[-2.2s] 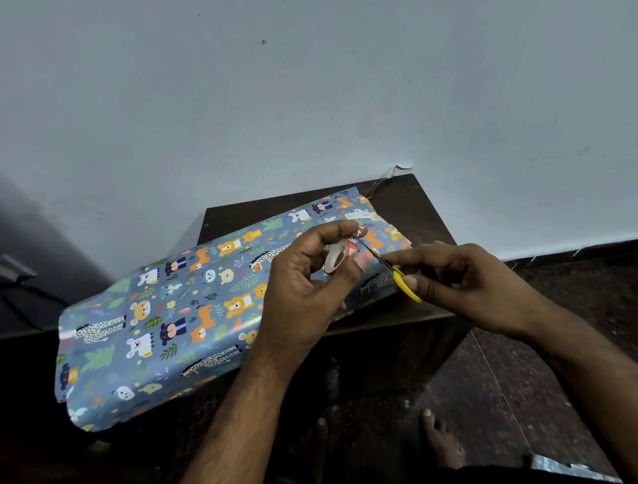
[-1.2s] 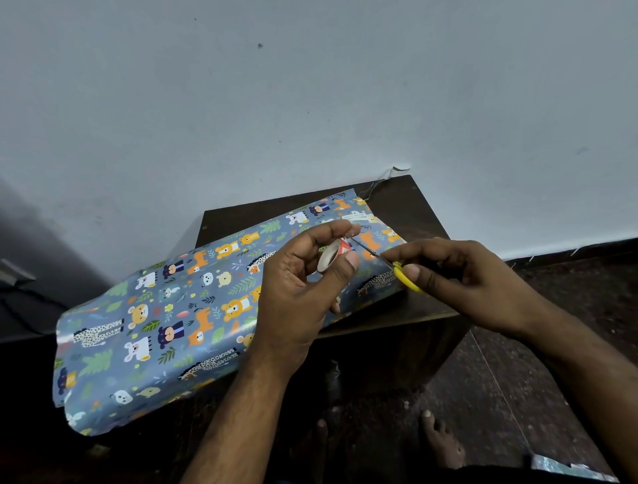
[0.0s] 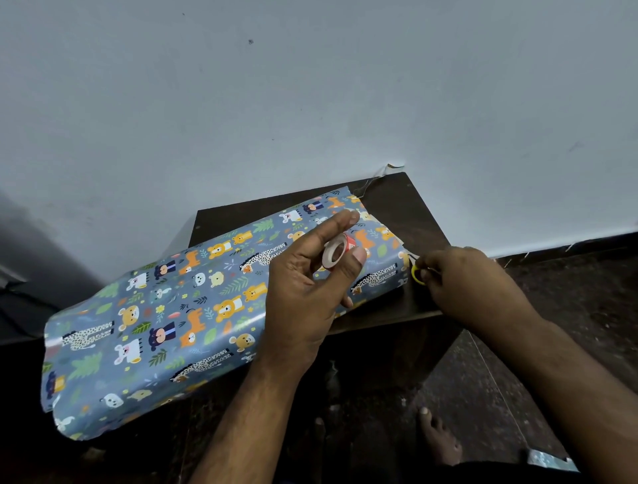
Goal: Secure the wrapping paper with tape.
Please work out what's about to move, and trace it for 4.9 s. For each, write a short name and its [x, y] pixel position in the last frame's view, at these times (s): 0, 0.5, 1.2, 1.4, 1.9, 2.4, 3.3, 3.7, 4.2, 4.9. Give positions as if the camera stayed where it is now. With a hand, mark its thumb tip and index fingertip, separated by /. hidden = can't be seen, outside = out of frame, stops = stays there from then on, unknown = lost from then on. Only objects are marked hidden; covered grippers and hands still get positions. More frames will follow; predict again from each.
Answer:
small tape roll with red label: [339, 250] [343, 253] [363, 264] [362, 258] [354, 252] [355, 247] [416, 255] hidden hidden [416, 256]
piece of clear tape: [353, 217] hidden hidden hidden hidden hidden [386, 218] [386, 226] [355, 241] [240, 236]
left hand: [357, 253]/[350, 218] [364, 254]/[356, 218] [384, 278]/[373, 219] [380, 270]/[371, 216] [360, 251]/[356, 210] [337, 236]/[354, 210] [340, 234]/[378, 221] [346, 235]/[381, 228] [320, 230]/[354, 235] [213, 229]/[248, 234]
right hand: [427, 270]/[419, 273] [408, 226]/[408, 235] [385, 251]/[386, 257] [385, 238]/[384, 247] [378, 239]/[378, 241] [386, 257]/[359, 243] [425, 258]/[413, 256] [399, 217]/[385, 229] [373, 216]/[355, 247] [249, 234]/[241, 235]

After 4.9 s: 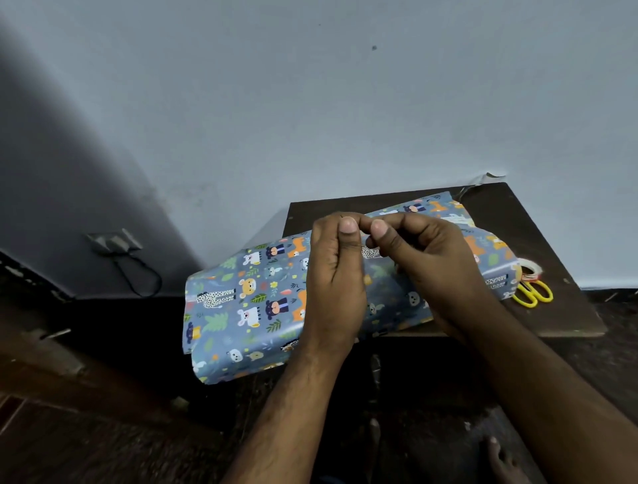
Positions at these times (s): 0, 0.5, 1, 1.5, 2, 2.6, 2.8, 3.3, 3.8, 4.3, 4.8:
piece of clear tape: [366, 229] [378, 230] [373, 209] [348, 219] [350, 221] [342, 232] [340, 235] [339, 243] [339, 241] hidden hidden
left hand: [346, 220]/[373, 228] [338, 217]/[371, 230] [368, 261]/[342, 243] [350, 242]/[331, 228] [338, 240]/[330, 225] [321, 239]/[328, 227] [320, 238]/[327, 228] [317, 239]/[327, 228] [319, 239]/[331, 227] [350, 235]/[342, 227] [375, 240]/[365, 227]
right hand: [376, 227]/[364, 228] [383, 228]/[373, 232] [378, 206]/[372, 214] [350, 215]/[349, 221] [353, 215]/[353, 221] [344, 225]/[345, 228] [345, 228]/[347, 231] [347, 243]/[342, 241] [360, 238]/[338, 231] [397, 243]/[372, 230] [427, 253]/[415, 247]

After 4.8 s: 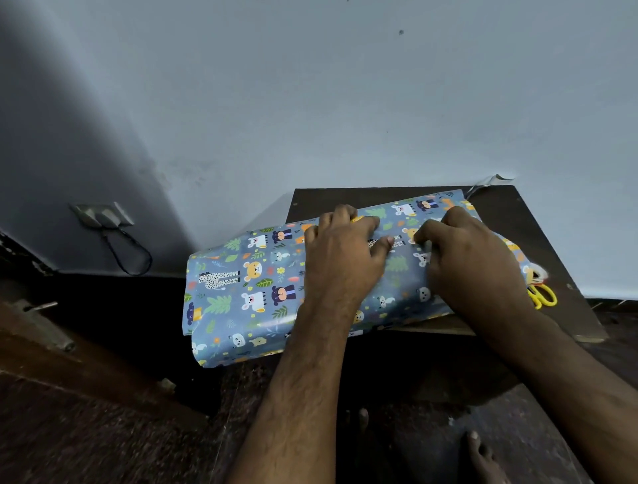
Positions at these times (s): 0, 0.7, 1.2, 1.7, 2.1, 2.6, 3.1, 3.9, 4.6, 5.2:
small tape roll with red label: [537, 274] [538, 270] [525, 273] [520, 237] [499, 236] [500, 246] [500, 250] [508, 270] [513, 272] [514, 281]
left hand: [388, 231]/[377, 217] [500, 255]/[490, 244] [510, 255]/[490, 263] [545, 238]/[526, 231] [512, 252]/[478, 191] [495, 268]/[493, 189] [524, 259]/[503, 211] [523, 279]/[522, 238] [534, 278]/[548, 249] [534, 291]/[543, 256]
right hand: [440, 249]/[428, 242] [565, 285]/[551, 270] [535, 270]/[539, 276] [548, 245]/[527, 246] [546, 238]/[511, 249] [537, 239]/[515, 237] [541, 245]/[533, 226] [547, 241]/[537, 249] [553, 253]/[537, 250] [532, 290]/[540, 283]

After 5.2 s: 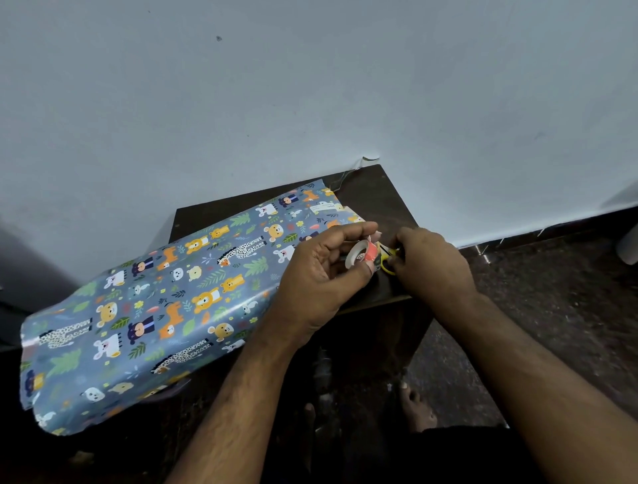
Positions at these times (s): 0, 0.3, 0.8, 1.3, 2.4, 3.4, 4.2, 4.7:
small tape roll with red label: [362, 254] [358, 251] [320, 230] [298, 238] [302, 243] [297, 237] [323, 244] [337, 254]
yellow-handled scissors: [386, 256] [385, 258] [381, 191] [345, 246] [350, 254] [370, 225] [383, 248] [392, 263]
piece of clear tape: hidden hidden hidden hidden hidden [307, 209] [334, 213] [347, 209]
left hand: [368, 261]/[371, 228] [364, 258]/[367, 225] [331, 232]/[333, 207] [316, 244]/[310, 209] [321, 249]/[317, 216] [316, 240]/[307, 208] [349, 253]/[333, 212] [359, 266]/[341, 206]
right hand: [390, 256]/[397, 249] [387, 263]/[400, 258] [383, 210]/[388, 192] [353, 261]/[345, 242] [366, 269]/[349, 250] [375, 242]/[371, 222] [346, 223]/[345, 235] [351, 231]/[346, 242]

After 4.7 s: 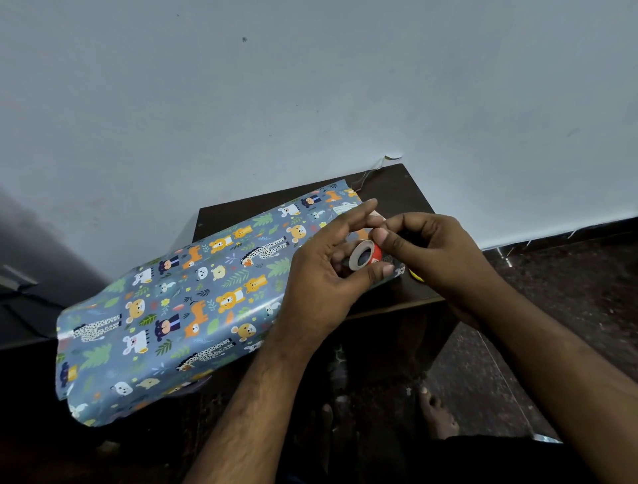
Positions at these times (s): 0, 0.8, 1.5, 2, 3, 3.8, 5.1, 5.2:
small tape roll with red label: [365, 255] [366, 243] [386, 223] [430, 229] hidden [424, 238] stops
piece of clear tape: [375, 210] [369, 219] hidden hidden [358, 208] [304, 243] [286, 212] [286, 214]
left hand: [386, 268]/[368, 207] [375, 251]/[369, 226] [402, 224]/[379, 195] [422, 245]/[393, 193] [342, 203]/[357, 210] [294, 232]/[300, 245] [277, 241]/[253, 202] [276, 243]/[262, 208]
right hand: [379, 232]/[373, 244] [400, 213]/[394, 222] [410, 217]/[387, 222] [441, 213]/[428, 229] [360, 214]/[363, 219] [301, 248]/[305, 247] [293, 211]/[298, 217] [298, 217]/[300, 220]

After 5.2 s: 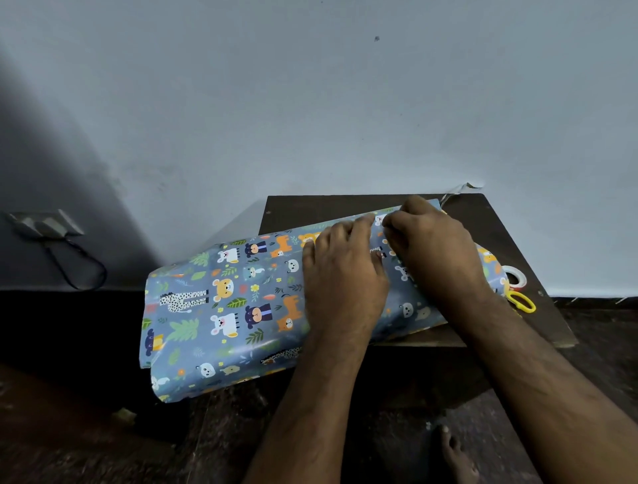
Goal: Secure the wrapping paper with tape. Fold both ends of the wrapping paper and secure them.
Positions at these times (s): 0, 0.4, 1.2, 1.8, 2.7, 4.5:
box in blue animal-print wrapping paper: [314, 293] [314, 293] [314, 293] [314, 293] [327, 314] [489, 344]
left hand: [375, 252]/[366, 213] [372, 248]/[358, 223] [379, 247]/[348, 214] [360, 248]/[325, 220] [332, 274]/[265, 271] [339, 348]/[333, 239]
right hand: [395, 229]/[395, 233] [397, 235]/[392, 235] [407, 242]/[382, 236] [406, 285]/[403, 266] [373, 312]/[380, 329] outside/[560, 259]

